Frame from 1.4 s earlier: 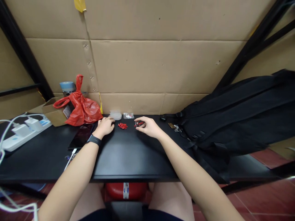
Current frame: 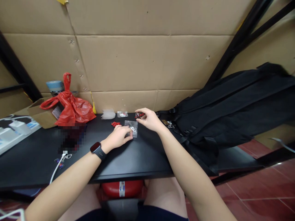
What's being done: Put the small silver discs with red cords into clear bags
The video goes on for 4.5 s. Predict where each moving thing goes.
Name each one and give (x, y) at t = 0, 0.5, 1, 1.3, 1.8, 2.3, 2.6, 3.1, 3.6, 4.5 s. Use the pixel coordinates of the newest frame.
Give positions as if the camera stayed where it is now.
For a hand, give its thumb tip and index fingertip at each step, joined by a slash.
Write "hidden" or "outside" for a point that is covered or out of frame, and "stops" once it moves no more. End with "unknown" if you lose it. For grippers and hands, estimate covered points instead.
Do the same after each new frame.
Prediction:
pair of silver discs with red cords: (138, 115) (142, 130) (136, 129) (134, 129) (132, 131) (129, 128) (129, 128) (129, 126) (131, 123) (130, 127)
left hand: (143, 136)/(142, 137) (143, 141)/(148, 135) (141, 142)/(148, 138) (141, 142)/(148, 139) (141, 141)/(147, 138) (139, 139)/(140, 139) (140, 138)/(139, 130) (135, 135)/(139, 124) (136, 127)/(138, 119) (137, 130)/(137, 128)
right hand: (147, 119)/(145, 113) (152, 136)/(146, 129) (149, 135)/(143, 127) (150, 133)/(141, 126) (145, 129)/(143, 122) (143, 132)/(142, 128) (143, 129)/(143, 130) (145, 130)/(144, 129) (147, 123)/(148, 127) (145, 128)/(140, 120)

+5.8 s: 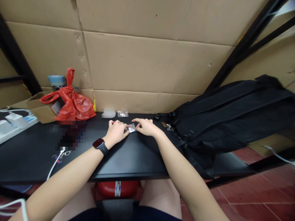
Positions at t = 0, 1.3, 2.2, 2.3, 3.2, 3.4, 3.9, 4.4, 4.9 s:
pair of silver discs with red cords: (131, 128) (129, 115) (132, 114) stops
small clear plastic bag: (131, 128) (129, 115) (132, 114) stops
small silver disc: hidden hidden (141, 120) (141, 121) (128, 119) (126, 118) (126, 119) stops
left hand: (140, 131)/(139, 129) (124, 121)/(126, 122) (129, 126)/(128, 126) (128, 126)/(127, 126) (129, 120)/(132, 119) (130, 120)/(132, 120) (132, 118)/(134, 118) stops
right hand: (149, 128)/(141, 122) (142, 119)/(143, 118) (150, 121)/(151, 116) (151, 121)/(151, 116) (138, 123)/(137, 115) (136, 123)/(136, 114) (136, 124)/(137, 114) (134, 126)/(137, 114) (137, 118)/(135, 123)

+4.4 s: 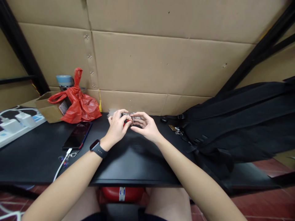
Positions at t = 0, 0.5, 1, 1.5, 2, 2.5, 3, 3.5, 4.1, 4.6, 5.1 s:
small silver disc: (132, 121) (133, 122) (134, 130) (136, 137) stops
small silver disc: hidden hidden hidden hidden (147, 123) (144, 118) (131, 122) (132, 121) (132, 121) (130, 126) (126, 123)
short red cord: (130, 122) (133, 122) (134, 128) (137, 136) (137, 136) (137, 136) (137, 136) (137, 136) (137, 136) (137, 136) (135, 129)
short red cord: hidden hidden hidden hidden (126, 128) (129, 122) (129, 122) (130, 121) (131, 121) (132, 125) (125, 123)
left hand: (140, 121)/(141, 122) (141, 121)/(142, 122) (143, 127)/(142, 125) (133, 127)/(134, 127) (136, 127)/(134, 130) (140, 122)/(139, 123) (139, 122)/(140, 117) (140, 121)/(140, 118) (139, 121)/(138, 117) (144, 127)/(144, 124) (136, 120)/(137, 122)
right hand: (142, 129)/(144, 116) (144, 121)/(142, 125) (146, 126)/(146, 128) (156, 124)/(156, 122) (157, 122)/(158, 119) (151, 120)/(153, 115) (143, 128)/(144, 118) (143, 126)/(145, 117) (142, 124)/(144, 122) (145, 123)/(145, 125) (149, 135)/(148, 137)

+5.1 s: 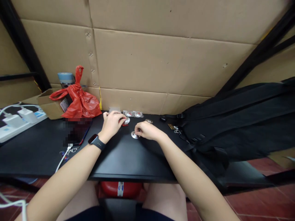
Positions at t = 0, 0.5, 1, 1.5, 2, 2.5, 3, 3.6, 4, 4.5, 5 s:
small silver disc: (135, 134) (132, 120) (131, 121) (133, 123) (133, 122) (137, 118) (145, 115) (148, 130) (145, 129) (140, 125) (136, 124)
small silver disc: (126, 121) (130, 120) (129, 121) (132, 123) (132, 122) (136, 118) (143, 115) (147, 130) (144, 129) (139, 125) (136, 124)
small clear plastic bag: hidden hidden hidden hidden hidden (114, 105) (141, 130) (138, 125) (137, 125) (137, 126) (136, 128)
short red cord: (135, 127) (134, 121) (132, 121) (135, 123) (135, 122) (139, 118) (146, 115) (150, 130) (146, 130) hidden hidden
short red cord: (125, 121) hidden hidden hidden (131, 122) (134, 118) (142, 114) hidden hidden hidden hidden
left hand: (136, 118)/(137, 120) (139, 120)/(139, 122) (140, 120)/(140, 122) (124, 122)/(125, 120) (125, 122)/(127, 117) (124, 113)/(128, 108) (149, 138)/(147, 139) (151, 140)/(152, 133) (148, 141)/(152, 136) (147, 142)/(152, 137) (147, 137)/(148, 133)
right hand: (148, 133)/(147, 134) (144, 121)/(144, 123) (141, 123)/(139, 117) (145, 126)/(140, 120) (145, 126)/(140, 120) (148, 123)/(144, 116) (155, 120)/(150, 113) (159, 137)/(152, 128) (155, 135)/(151, 128) (153, 129)/(148, 124) (151, 132)/(149, 128)

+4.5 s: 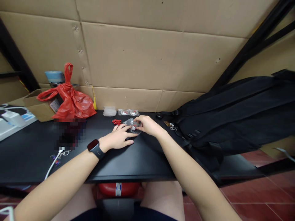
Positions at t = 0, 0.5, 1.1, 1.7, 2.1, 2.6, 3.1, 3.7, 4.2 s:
small silver disc: (135, 125) (131, 123) (131, 123) (130, 125) (129, 125) (128, 120) (146, 113) (141, 114) (142, 113)
small silver disc: (135, 124) (131, 123) (131, 123) (130, 125) (129, 125) (128, 120) (146, 113) (141, 114) (142, 113)
small clear plastic bag: (132, 125) (131, 127) (131, 124) (129, 125) (129, 125) (127, 120) (145, 113) (141, 114) (142, 113)
left hand: (143, 141)/(148, 136) (142, 137)/(143, 132) (137, 128)/(137, 129) (134, 125)/(135, 121) (136, 127)/(138, 119) (133, 121)/(131, 114) (127, 119)/(128, 114) (130, 127)/(131, 127) (130, 126)/(129, 129)
right hand: (149, 128)/(144, 123) (146, 131)/(144, 127) (149, 131)/(146, 127) (145, 126)/(141, 120) (143, 126)/(140, 121) (141, 123)/(142, 115) (159, 111)/(159, 106) (155, 113)/(153, 114) (154, 122)/(152, 117)

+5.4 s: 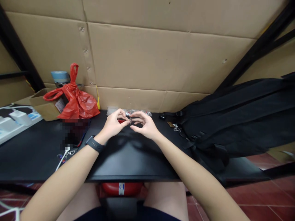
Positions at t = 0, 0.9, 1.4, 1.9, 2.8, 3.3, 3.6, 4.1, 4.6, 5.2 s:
small silver disc: (130, 121) (130, 120) (132, 120) (130, 125) (137, 134) stops
small silver disc: hidden hidden hidden hidden (147, 119) (147, 119) (147, 120) (136, 117) (133, 121) (134, 120)
short red cord: (129, 122) (130, 121) (132, 121) (133, 125) (138, 132) stops
short red cord: hidden hidden hidden hidden (123, 121) (127, 120) (128, 121) (132, 121) stops
left hand: (140, 122)/(137, 118) (141, 121)/(136, 119) (140, 120)/(135, 120) (142, 128)/(144, 121) (133, 122)/(133, 123) (137, 121)/(137, 121) (139, 121)/(138, 122) (142, 120)/(142, 115) (141, 120)/(140, 115) (143, 120)/(139, 116)
right hand: (141, 128)/(142, 116) (140, 128)/(141, 119) (144, 121)/(142, 120) (146, 123)/(145, 125) (157, 122)/(156, 118) (158, 120)/(157, 116) (158, 122)/(157, 118) (147, 123)/(148, 115) (143, 126)/(144, 116) (145, 120)/(144, 122)

